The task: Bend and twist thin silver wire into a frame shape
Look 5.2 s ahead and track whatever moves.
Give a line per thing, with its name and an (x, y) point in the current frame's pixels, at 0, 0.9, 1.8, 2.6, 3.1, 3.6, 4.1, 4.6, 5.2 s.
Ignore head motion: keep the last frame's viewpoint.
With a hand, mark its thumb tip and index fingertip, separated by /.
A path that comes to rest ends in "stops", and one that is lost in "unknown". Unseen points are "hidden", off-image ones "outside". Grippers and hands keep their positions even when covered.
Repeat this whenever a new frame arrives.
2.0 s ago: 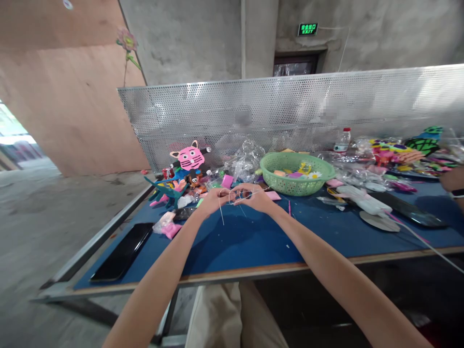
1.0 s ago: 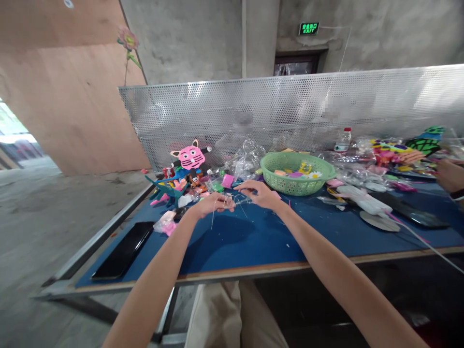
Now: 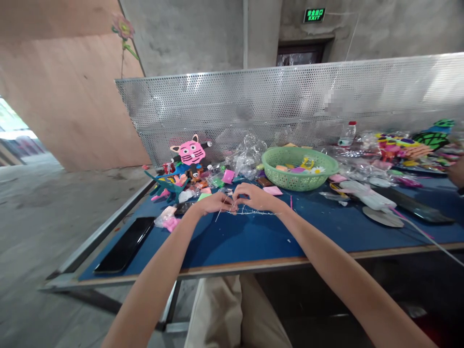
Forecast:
thin silver wire: (236, 211) (234, 192) (235, 194) (234, 193) (234, 189) (230, 188) (231, 186) (235, 187) (240, 188)
left hand: (239, 211)/(237, 214) (235, 192)/(237, 190) (236, 191)/(235, 187) (233, 185)/(233, 184) (232, 183)/(231, 182) (227, 180)/(228, 179) (225, 177)/(223, 177) (229, 179)/(232, 180) (234, 185)/(237, 185)
right hand: (235, 202)/(235, 204) (239, 188)/(237, 190) (239, 185)/(236, 187) (239, 186)/(235, 188) (235, 188)/(233, 191) (236, 188)/(233, 189) (236, 179)/(236, 185) (246, 172)/(245, 180) (246, 173)/(244, 177)

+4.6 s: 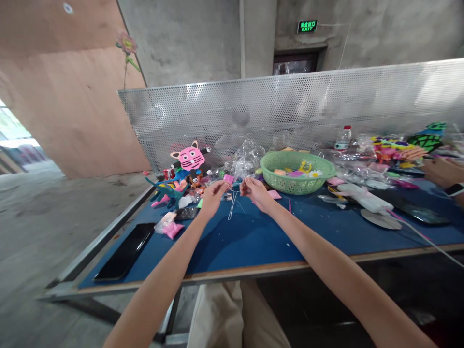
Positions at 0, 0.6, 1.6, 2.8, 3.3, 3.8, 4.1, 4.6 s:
right hand: (244, 177)/(244, 185) (244, 178)/(243, 182) (244, 182)/(239, 174) (240, 194)/(235, 189) (239, 196)/(235, 195) (246, 191)/(243, 191) stops

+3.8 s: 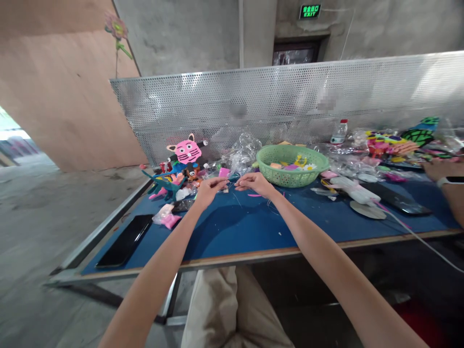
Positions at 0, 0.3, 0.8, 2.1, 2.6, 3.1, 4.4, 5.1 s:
left hand: (226, 183)/(227, 180) (224, 180)/(224, 178) (223, 180)/(225, 177) (221, 174)/(225, 174) (225, 178)/(229, 180) stops
right hand: (240, 184)/(238, 184) (239, 181)/(237, 183) (240, 181)/(236, 184) (234, 179)/(233, 175) (232, 182)/(231, 183) (233, 180)/(233, 183) (230, 181)/(230, 186) (240, 173)/(242, 179)

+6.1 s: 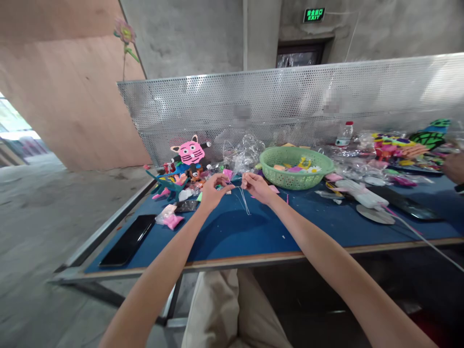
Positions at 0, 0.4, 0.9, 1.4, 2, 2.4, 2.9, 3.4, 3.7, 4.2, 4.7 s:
left hand: (233, 186)/(227, 179) (231, 182)/(229, 182) (230, 182)/(230, 180) (225, 177)/(227, 179) (226, 179)/(229, 182) (226, 178)/(226, 178) (229, 181)/(230, 180) (222, 177)/(225, 176) (222, 175)/(227, 176) (232, 185)/(232, 185) (232, 183)/(234, 183)
right hand: (245, 176)/(246, 181) (245, 176)/(245, 180) (246, 175)/(249, 183) (242, 179)/(240, 186) (242, 176)/(241, 182) (239, 180)/(238, 187) (238, 179)/(239, 187) (238, 182)/(239, 189) (242, 175)/(242, 185) (242, 173)/(242, 183) (242, 176)/(247, 187)

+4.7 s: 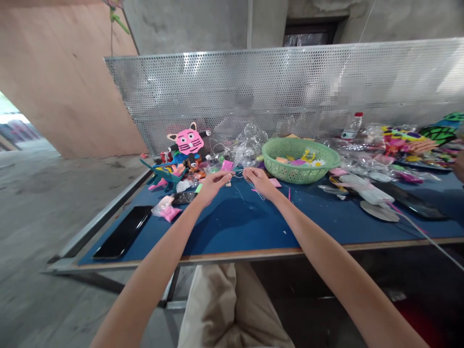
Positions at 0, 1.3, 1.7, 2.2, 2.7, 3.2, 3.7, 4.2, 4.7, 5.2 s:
right hand: (244, 167)/(249, 179) (241, 178)/(242, 188) (238, 177)/(233, 175) (235, 178)/(234, 178) (236, 174)/(234, 180) (235, 175)/(235, 176) (235, 176)/(234, 177) (235, 174)/(235, 178) (237, 173)/(235, 178) (238, 176)/(237, 177)

